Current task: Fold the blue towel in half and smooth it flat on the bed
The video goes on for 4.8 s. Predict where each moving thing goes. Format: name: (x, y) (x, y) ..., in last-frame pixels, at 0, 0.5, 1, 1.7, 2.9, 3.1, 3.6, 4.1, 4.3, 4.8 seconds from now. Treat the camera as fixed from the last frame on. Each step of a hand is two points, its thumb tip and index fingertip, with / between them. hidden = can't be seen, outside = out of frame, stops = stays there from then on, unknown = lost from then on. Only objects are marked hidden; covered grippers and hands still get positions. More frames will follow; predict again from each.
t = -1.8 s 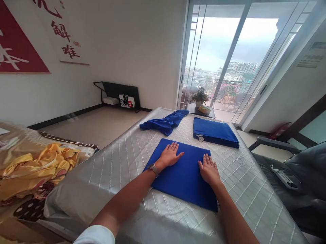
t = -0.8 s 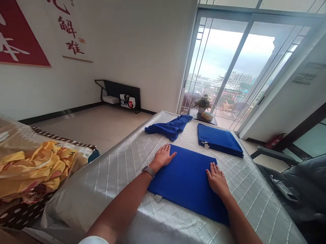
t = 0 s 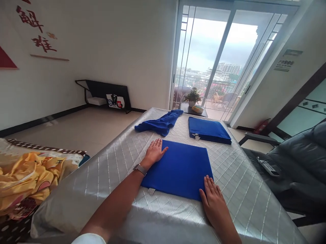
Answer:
left hand: (168, 147)/(163, 139) (212, 197)/(212, 179) (160, 186)/(157, 167) (155, 185)/(156, 168) (159, 185)/(155, 167) (159, 186)/(155, 167) (156, 180)/(152, 165) (189, 187)/(189, 170) (207, 180)/(206, 163) (196, 167)/(193, 155)
right hand: (200, 190)/(204, 178) (201, 193)/(201, 179) (200, 192)/(203, 179) (204, 194)/(206, 181) (195, 169)/(199, 160) (194, 170)/(199, 160) (197, 171)/(201, 161) (199, 170)/(202, 161) stops

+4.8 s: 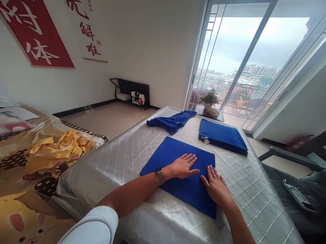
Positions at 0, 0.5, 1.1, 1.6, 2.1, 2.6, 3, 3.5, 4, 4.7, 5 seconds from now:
left hand: (198, 171)/(197, 158) (180, 146)/(176, 140) (180, 146)/(175, 140) unknown
right hand: (202, 176)/(208, 167) (203, 175)/(208, 166) (203, 157)/(208, 152) (204, 158)/(209, 153) unknown

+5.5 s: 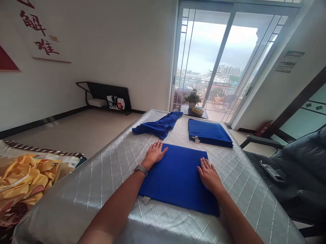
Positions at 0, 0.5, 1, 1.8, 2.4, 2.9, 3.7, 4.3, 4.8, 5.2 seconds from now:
left hand: (167, 148)/(161, 142) (189, 162)/(184, 152) (186, 163)/(181, 154) (170, 151)/(165, 145) (168, 149)/(166, 144) (205, 158)/(206, 154) (177, 153)/(173, 145) (169, 149)/(164, 143) (168, 148)/(163, 141) (195, 162)/(193, 153)

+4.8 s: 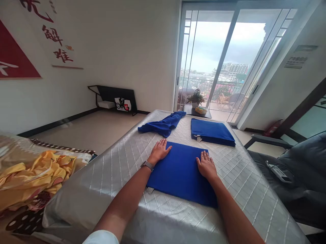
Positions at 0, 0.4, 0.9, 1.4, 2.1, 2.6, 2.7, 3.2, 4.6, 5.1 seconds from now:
left hand: (170, 146)/(166, 139) (196, 158)/(194, 150) (191, 157)/(189, 149) (171, 151)/(166, 145) (171, 151)/(167, 145) (176, 154)/(172, 146) (186, 162)/(183, 153) (202, 173)/(199, 162) (171, 169)/(168, 157) (204, 195)/(204, 177)
right hand: (197, 158)/(202, 152) (198, 159)/(202, 153) (199, 158)/(202, 152) (199, 158)/(202, 153) (199, 167)/(203, 159) (199, 168)/(203, 160) (199, 168)/(203, 160) (200, 170)/(201, 161) (198, 187)/(202, 175) (200, 191)/(200, 178)

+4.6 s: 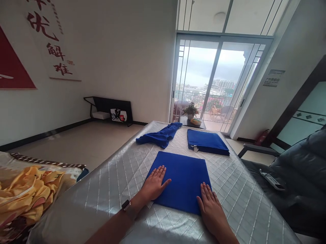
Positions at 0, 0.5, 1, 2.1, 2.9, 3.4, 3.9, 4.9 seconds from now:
left hand: (170, 180)/(166, 169) (204, 205)/(202, 187) (178, 198)/(178, 181) (162, 197)/(158, 178) (186, 192)/(184, 176) (202, 185)/(199, 173) (174, 176)/(170, 165) (169, 172)/(163, 162)
right hand: (198, 198)/(201, 186) (200, 202)/(199, 189) (199, 201)/(200, 188) (199, 195)/(200, 185) (197, 181)/(200, 172) (198, 182)/(199, 173) (198, 181)/(199, 172) (195, 170)/(200, 163)

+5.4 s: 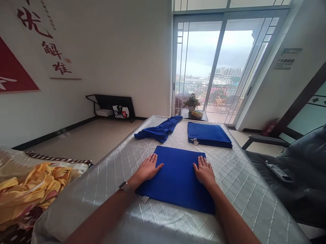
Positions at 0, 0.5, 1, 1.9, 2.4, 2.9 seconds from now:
left hand: (164, 164)/(157, 155) (208, 167)/(205, 159) (182, 158)/(177, 151) (168, 153)/(161, 147) (170, 154)/(163, 147) (204, 158)/(201, 153)

